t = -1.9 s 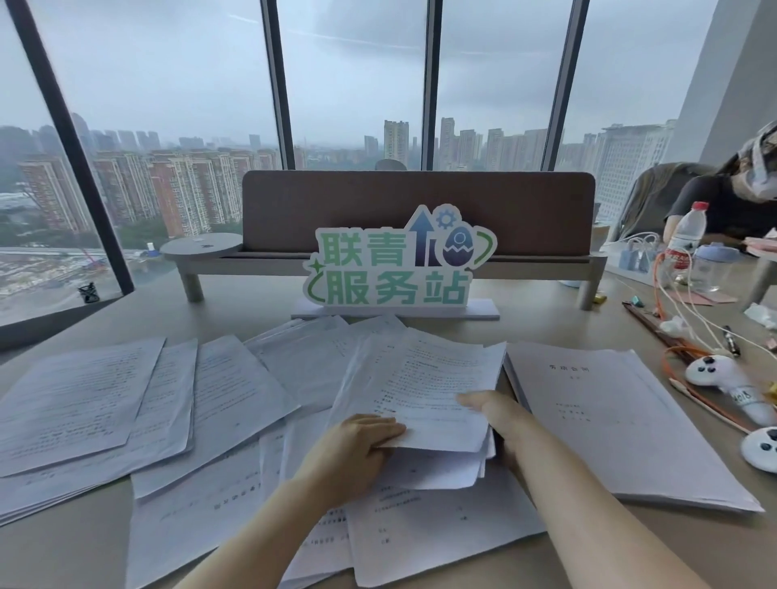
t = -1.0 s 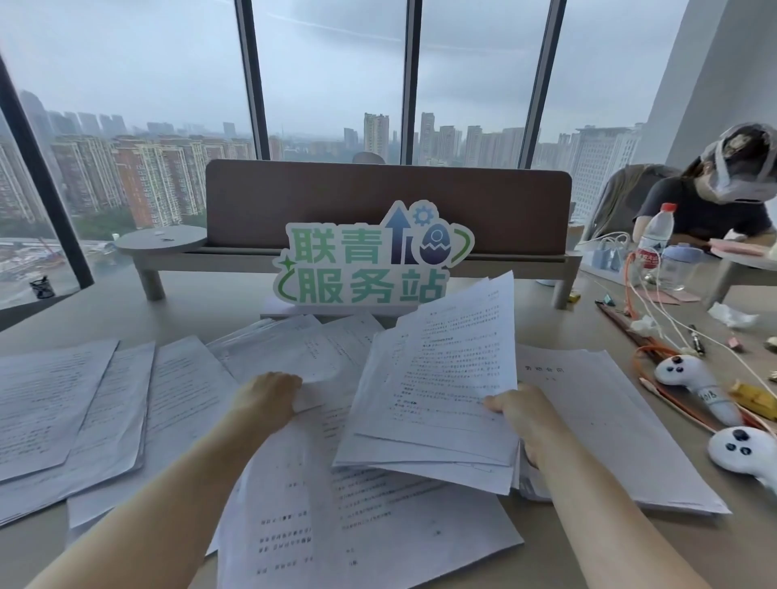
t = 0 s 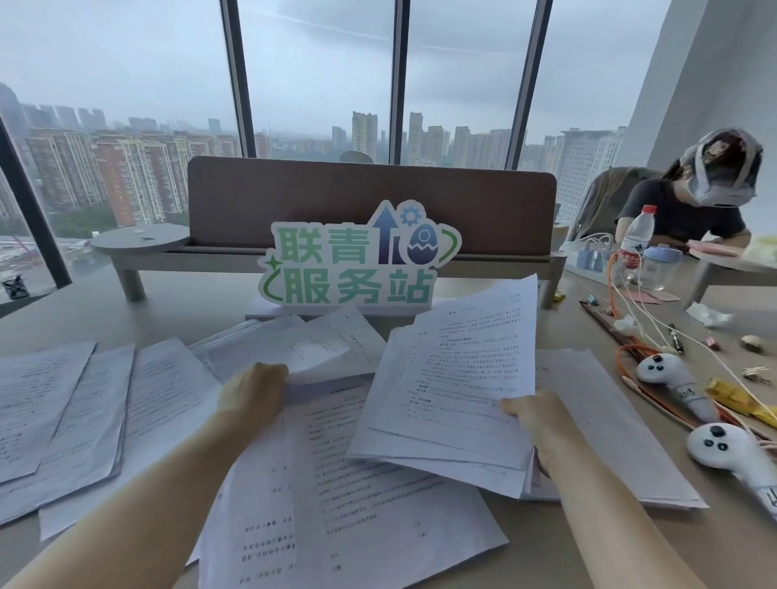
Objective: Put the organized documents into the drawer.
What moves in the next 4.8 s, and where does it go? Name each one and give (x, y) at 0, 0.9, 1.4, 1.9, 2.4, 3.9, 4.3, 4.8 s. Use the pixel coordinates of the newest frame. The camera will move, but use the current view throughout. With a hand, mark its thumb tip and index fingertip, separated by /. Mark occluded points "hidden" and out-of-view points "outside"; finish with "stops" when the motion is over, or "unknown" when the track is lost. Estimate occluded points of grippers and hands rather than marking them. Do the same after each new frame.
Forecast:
bundle of printed papers: (455, 389) (426, 409) (401, 413) (427, 304) (417, 329) (518, 405) (541, 398) (541, 398)
sheaf of printed pages: (358, 498) (358, 498) (358, 498) (358, 498) (358, 498) (358, 498) (374, 554) (274, 588)
left hand: (275, 384)/(279, 390) (396, 411)/(394, 403) (443, 431)/(437, 433) (360, 319)/(342, 301) (364, 401)/(366, 394) (470, 436)/(457, 426) (314, 447)/(298, 420) (259, 486)/(229, 438)
right hand: (499, 406)/(494, 392) (463, 411)/(453, 405) (456, 430)/(446, 419) (488, 353)/(478, 331) (454, 401)/(450, 382) (566, 414)/(572, 397) (384, 457)/(415, 434) (343, 487)/(376, 443)

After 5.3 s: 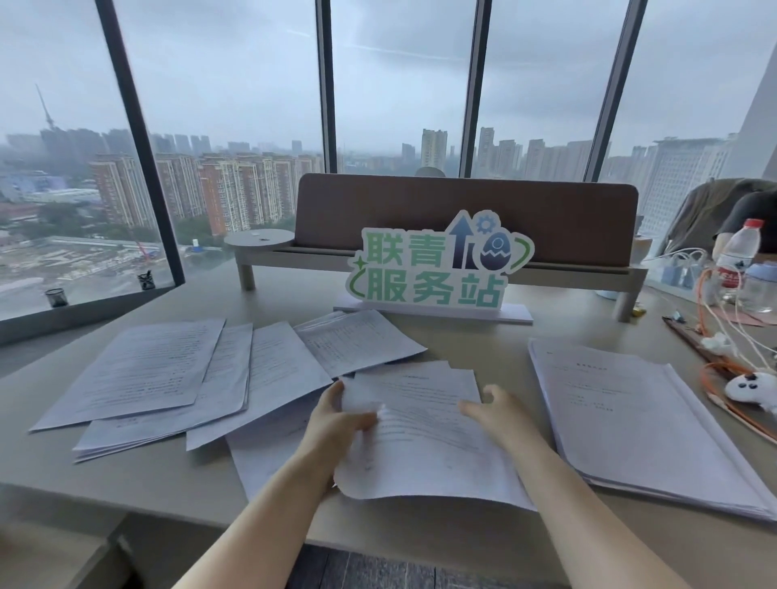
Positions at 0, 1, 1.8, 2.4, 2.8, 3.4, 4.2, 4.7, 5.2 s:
sheaf of printed pages: (419, 437) (381, 408) (315, 404) (315, 406) (315, 401) (330, 400) (332, 380) (326, 330) (327, 302)
printed paper sheets: (200, 398) (200, 398) (210, 378) (221, 385) (208, 367) (288, 354) (319, 368) (349, 348) hidden
left hand: (380, 414)/(347, 380) (288, 389)/(285, 367) (199, 407)/(215, 387) (201, 432)/(226, 384) (176, 402)/(194, 402) (296, 372)/(321, 361) (278, 370)/(252, 357) (305, 359)/(298, 345) (302, 348)/(304, 344)
right hand: (459, 401)/(474, 399) (434, 386)/(430, 374) (385, 387)/(385, 382) (386, 388)/(385, 385) (388, 388)/(385, 385) (399, 377)/(388, 384) (391, 402)/(386, 393) (405, 360)/(388, 345) (392, 359)/(391, 351)

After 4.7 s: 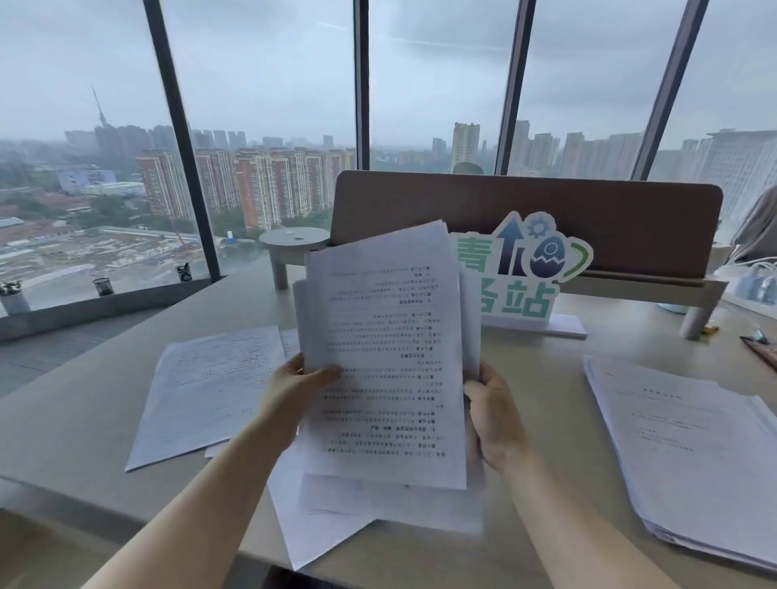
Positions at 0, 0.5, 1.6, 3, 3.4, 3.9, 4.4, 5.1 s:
sheaf of printed pages: (388, 370) (401, 334) (458, 381) (452, 407) (444, 406) (465, 395) (464, 400) (479, 391)
printed paper sheet: (206, 392) (206, 392) (212, 386) (382, 371) (447, 400) (466, 393) hidden hidden
left hand: (343, 374)/(336, 356) (342, 365)/(343, 358) (237, 402)/(262, 399) (400, 392)/(412, 377) (447, 459)/(465, 439) (336, 428)/(333, 381) (309, 397)/(321, 387) (328, 350)/(327, 370)
right hand: (454, 381)/(436, 364) (439, 380)/(437, 370) (491, 405)/(483, 406) (490, 406)/(477, 410) (469, 399)/(463, 401) (507, 416)/(502, 410) (510, 422)/(506, 413) (519, 420)/(509, 412)

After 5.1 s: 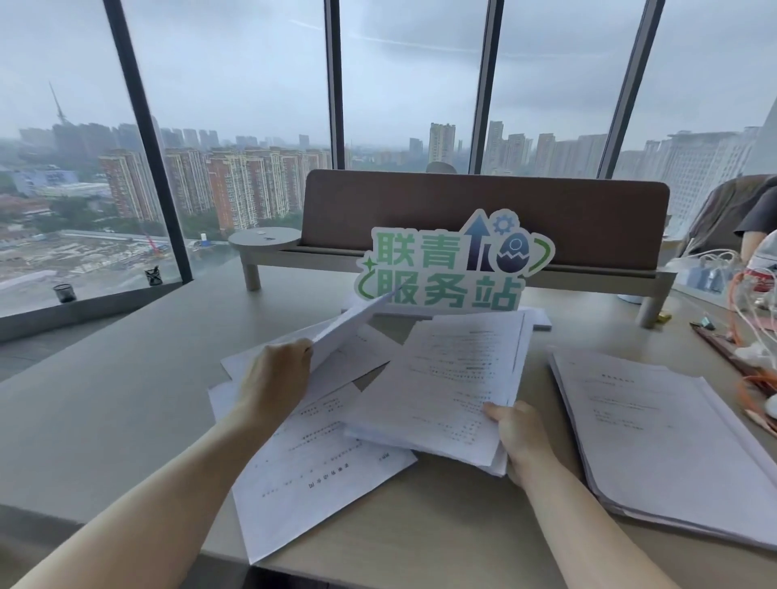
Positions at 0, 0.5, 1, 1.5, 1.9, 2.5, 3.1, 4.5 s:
sheaf of printed pages: (447, 383) (436, 400) (447, 382) (457, 337) (526, 345) (660, 411) (635, 436) (667, 437)
few loose printed sheets: (310, 468) (310, 468) (310, 468) (310, 468) (310, 468) (310, 468) (310, 468) (266, 446)
left hand: (296, 348)/(295, 368) (405, 434)/(400, 440) (424, 402)/(418, 390) (406, 377)/(400, 362) (468, 380)/(476, 367) (610, 448)/(616, 446) (573, 436)/(571, 429) (271, 408)/(272, 421)
right hand: (485, 409)/(475, 402) (484, 382)/(478, 397) (476, 415)/(469, 404) (491, 385)/(484, 367) (587, 372)/(588, 363) (723, 429)/(728, 420) (677, 434)/(695, 400) (359, 443)/(371, 435)

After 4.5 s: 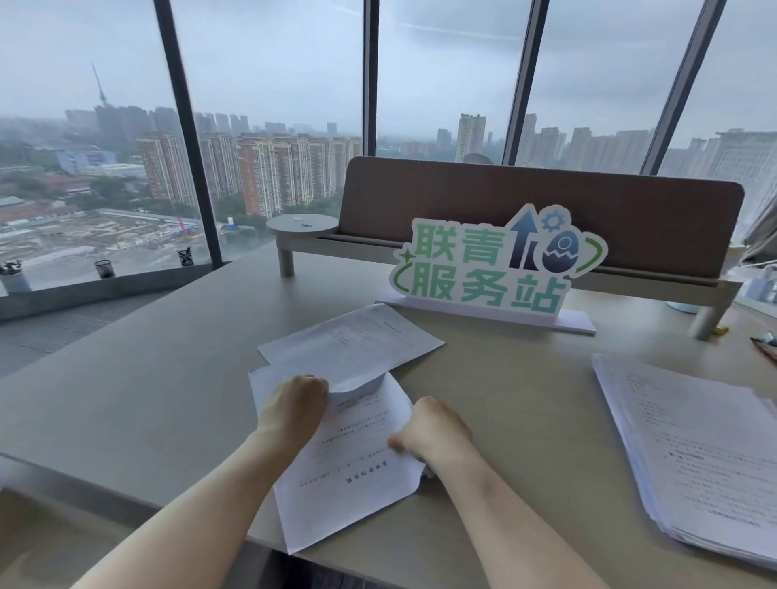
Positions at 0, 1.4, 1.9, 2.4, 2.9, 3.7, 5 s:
thick stack of documents: (698, 449) (698, 449) (698, 449) (698, 449) (696, 462) (675, 461) (645, 438)
few loose printed sheets: (346, 449) (479, 313) (531, 342) (689, 410) (693, 453) hidden hidden
left hand: (308, 397)/(310, 410) (430, 343)/(416, 331) (502, 392)/(507, 381) (643, 443)/(647, 430) (664, 479)/(637, 431) (626, 467)/(600, 418) (582, 460)/(562, 414)
right hand: (398, 440)/(411, 433) (554, 369)/(552, 357) (634, 393)/(628, 397) outside outside (767, 478)/outside (746, 466)/(751, 438)

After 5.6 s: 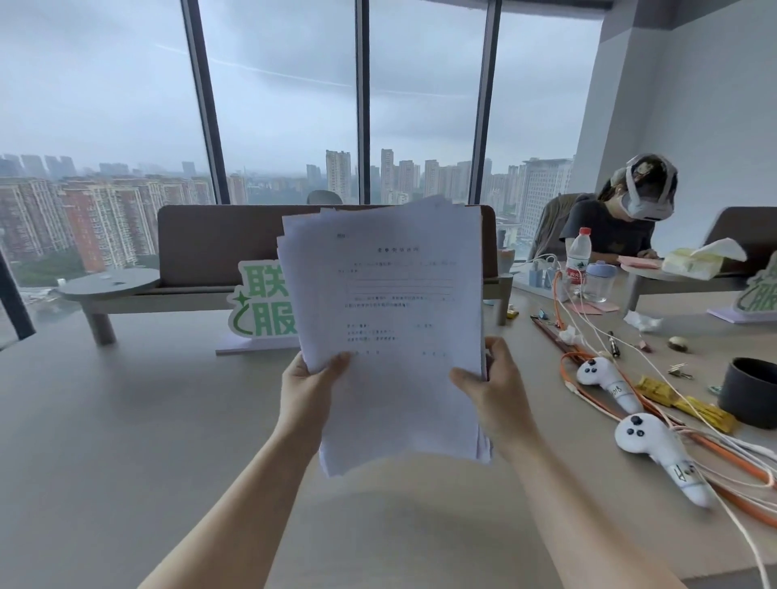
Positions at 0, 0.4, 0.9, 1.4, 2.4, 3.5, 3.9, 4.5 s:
thick stack of documents: (391, 338) (379, 368) (356, 356) (353, 358) (344, 349) (348, 398) (337, 376) (311, 377)
left hand: (356, 358)/(347, 351) (343, 368)/(319, 354) (324, 359)/(314, 358) (336, 389)/(322, 377) (281, 345)/(274, 351) (283, 400)/(277, 385) (278, 392)/(272, 391) (252, 346)/(228, 320)
right hand: (455, 374)/(466, 354) (444, 349)/(452, 325) (413, 353)/(413, 334) (409, 376)/(405, 363) (446, 317)/(454, 259) (438, 384)/(434, 374) (421, 389)/(419, 399) (424, 356)/(457, 309)

